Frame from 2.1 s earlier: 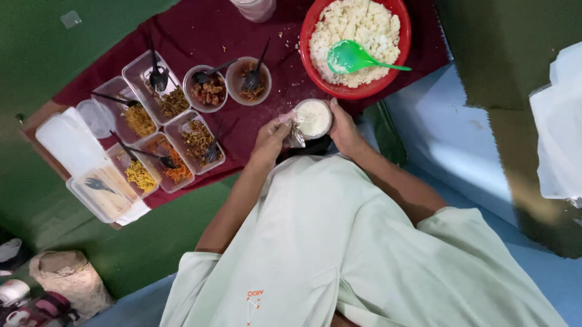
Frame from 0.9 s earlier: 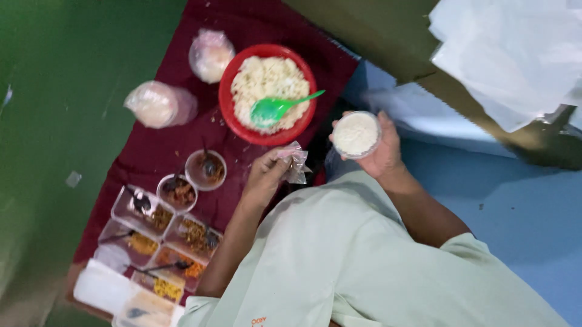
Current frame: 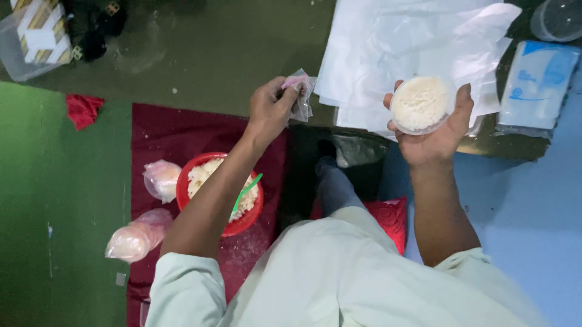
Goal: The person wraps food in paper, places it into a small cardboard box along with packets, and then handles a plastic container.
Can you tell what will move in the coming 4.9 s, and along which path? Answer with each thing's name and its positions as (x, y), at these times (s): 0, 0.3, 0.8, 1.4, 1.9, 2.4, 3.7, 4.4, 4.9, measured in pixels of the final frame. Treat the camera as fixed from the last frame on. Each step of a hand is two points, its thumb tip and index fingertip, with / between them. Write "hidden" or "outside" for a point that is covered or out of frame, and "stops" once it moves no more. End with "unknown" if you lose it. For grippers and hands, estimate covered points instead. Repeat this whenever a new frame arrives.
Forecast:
small clear plastic cup: (421, 105) (422, 90) (414, 92) (408, 95) (415, 91) (413, 96) (422, 104) stops
round portion of rice: (420, 104) (422, 89) (414, 91) (408, 94) (415, 90) (413, 95) (422, 104) stops
small clear food packet: (300, 94) (311, 76) (316, 61) stops
white wrapping paper sheet: (423, 59) (423, 59) (423, 59) (423, 59) (423, 59) (423, 59) (423, 59) (410, 65) (441, 50)
left hand: (297, 89)/(299, 92) (307, 79)/(303, 73) (273, 62)/(278, 62) (274, 63)/(273, 61) (274, 62)/(275, 61) (274, 62)/(267, 56) (403, 58)/(427, 28) (393, 62)/(411, 59) (407, 18)/outside
right hand: (467, 90)/(415, 80) (466, 71)/(422, 70) (450, 67)/(411, 72) (445, 71)/(404, 80) (450, 65)/(409, 76) (449, 70)/(413, 80) (450, 70)/(419, 85) (451, 72)/(416, 88) (453, 71)/(421, 81)

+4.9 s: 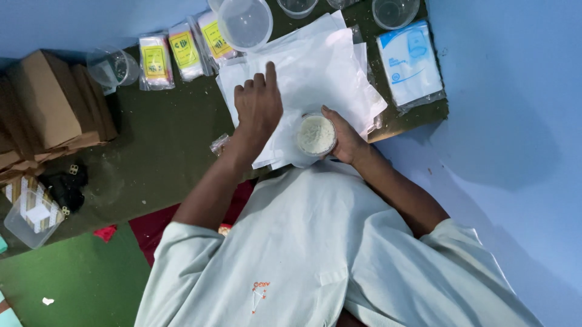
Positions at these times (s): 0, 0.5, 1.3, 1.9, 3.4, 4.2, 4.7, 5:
small clear plastic cup: (316, 135) (314, 135) (316, 137) (317, 136) (335, 120) (334, 112) stops
round portion of rice: (316, 135) (314, 135) (316, 137) (317, 136) (335, 119) (334, 111) stops
left hand: (268, 85)/(269, 62) (267, 122)/(278, 100) (263, 77)/(258, 83) (257, 84)/(251, 82) (259, 88)/(256, 98) (284, 102)/(277, 85) (286, 150)/(270, 96) (304, 132)/(281, 93)
right hand: (320, 106)/(305, 120) (319, 103)/(302, 123) (321, 103)/(304, 126) (323, 106)/(301, 120) (350, 87)/(321, 103) (354, 83)/(327, 95) stops

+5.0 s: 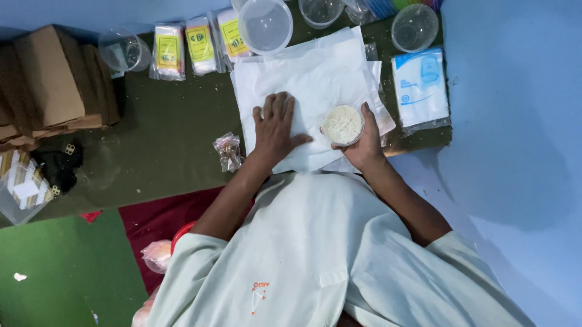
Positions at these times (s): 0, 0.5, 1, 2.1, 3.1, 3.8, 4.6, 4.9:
small clear plastic cup: (344, 125) (365, 129) (352, 119) (321, 117) (314, 117) stops
round portion of rice: (344, 124) (365, 127) (352, 118) (320, 117) (314, 118) stops
left hand: (309, 141)/(291, 100) (302, 144)/(285, 97) (296, 148)/(276, 111) (289, 142)/(271, 122) (309, 142)/(294, 108) (306, 141)/(296, 116) stops
right hand: (366, 101)/(338, 108) (394, 110)/(363, 110) (379, 102)/(353, 105) (301, 129)/(307, 102) (307, 136)/(317, 105) (294, 139)/(301, 101) (299, 135)/(315, 95) (301, 131)/(313, 96)

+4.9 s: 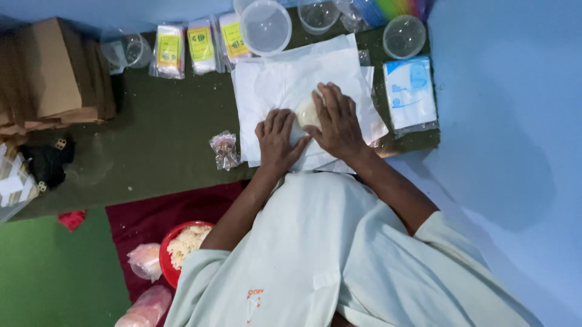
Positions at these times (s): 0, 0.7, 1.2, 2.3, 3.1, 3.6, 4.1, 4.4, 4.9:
small clear plastic cup: (314, 113) (313, 116) (312, 118) (414, 88) (410, 84) stops
left hand: (308, 138)/(294, 115) (294, 130)/(295, 115) (294, 131)/(295, 115) (295, 131)/(296, 116) (296, 134)/(294, 119) (307, 156)/(299, 134) (296, 152)/(296, 144) (287, 144)/(289, 138) (286, 137)/(284, 135)
right hand: (300, 127)/(313, 92) (304, 134)/(307, 101) (305, 132)/(313, 98) (423, 87)/(411, 94) (387, 112)/(399, 99) (328, 156)/(329, 141) (325, 146)/(327, 144) (330, 144)/(334, 138) (340, 149)/(341, 126)

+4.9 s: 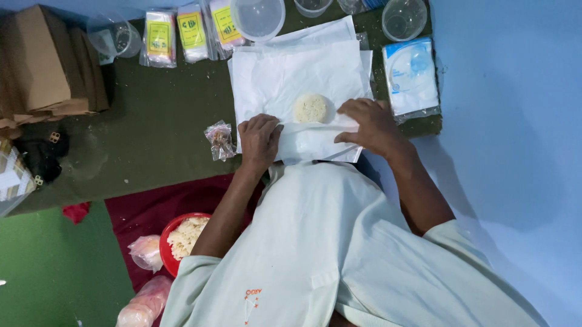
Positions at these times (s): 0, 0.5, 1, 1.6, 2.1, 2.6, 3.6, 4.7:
left hand: (282, 126)/(280, 123) (277, 121)/(274, 126) (277, 117)/(273, 127) (316, 134)/(309, 117) (299, 119)/(291, 117) (296, 111)/(290, 115) (323, 133)/(319, 118) (320, 135)/(316, 115)
right hand: (338, 137)/(339, 113) (343, 110)/(343, 111) (344, 107)/(344, 109) (342, 104)/(342, 108) (331, 119)/(330, 106) (329, 110)/(330, 109) (328, 109)/(331, 110) (350, 63)/(345, 61)

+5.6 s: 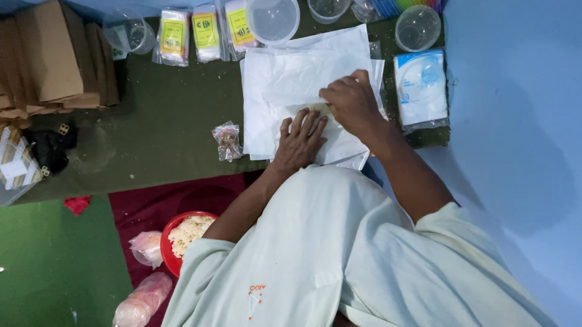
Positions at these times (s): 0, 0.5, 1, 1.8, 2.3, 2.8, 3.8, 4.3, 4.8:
left hand: (325, 137)/(327, 118) (321, 136)/(321, 129) (314, 133)/(308, 127) (309, 129)/(309, 130) (305, 131)/(304, 123) (298, 129)/(291, 106) (299, 113)/(286, 103) (294, 102)/(286, 94) (299, 125)/(302, 108)
right hand: (329, 102)/(323, 95) (327, 115)/(328, 114) (325, 120)/(328, 121) (324, 129)/(328, 127) (334, 128)/(334, 127) (344, 120)/(342, 101) (350, 117)/(349, 106) (348, 104)/(353, 107) (346, 113)/(358, 99)

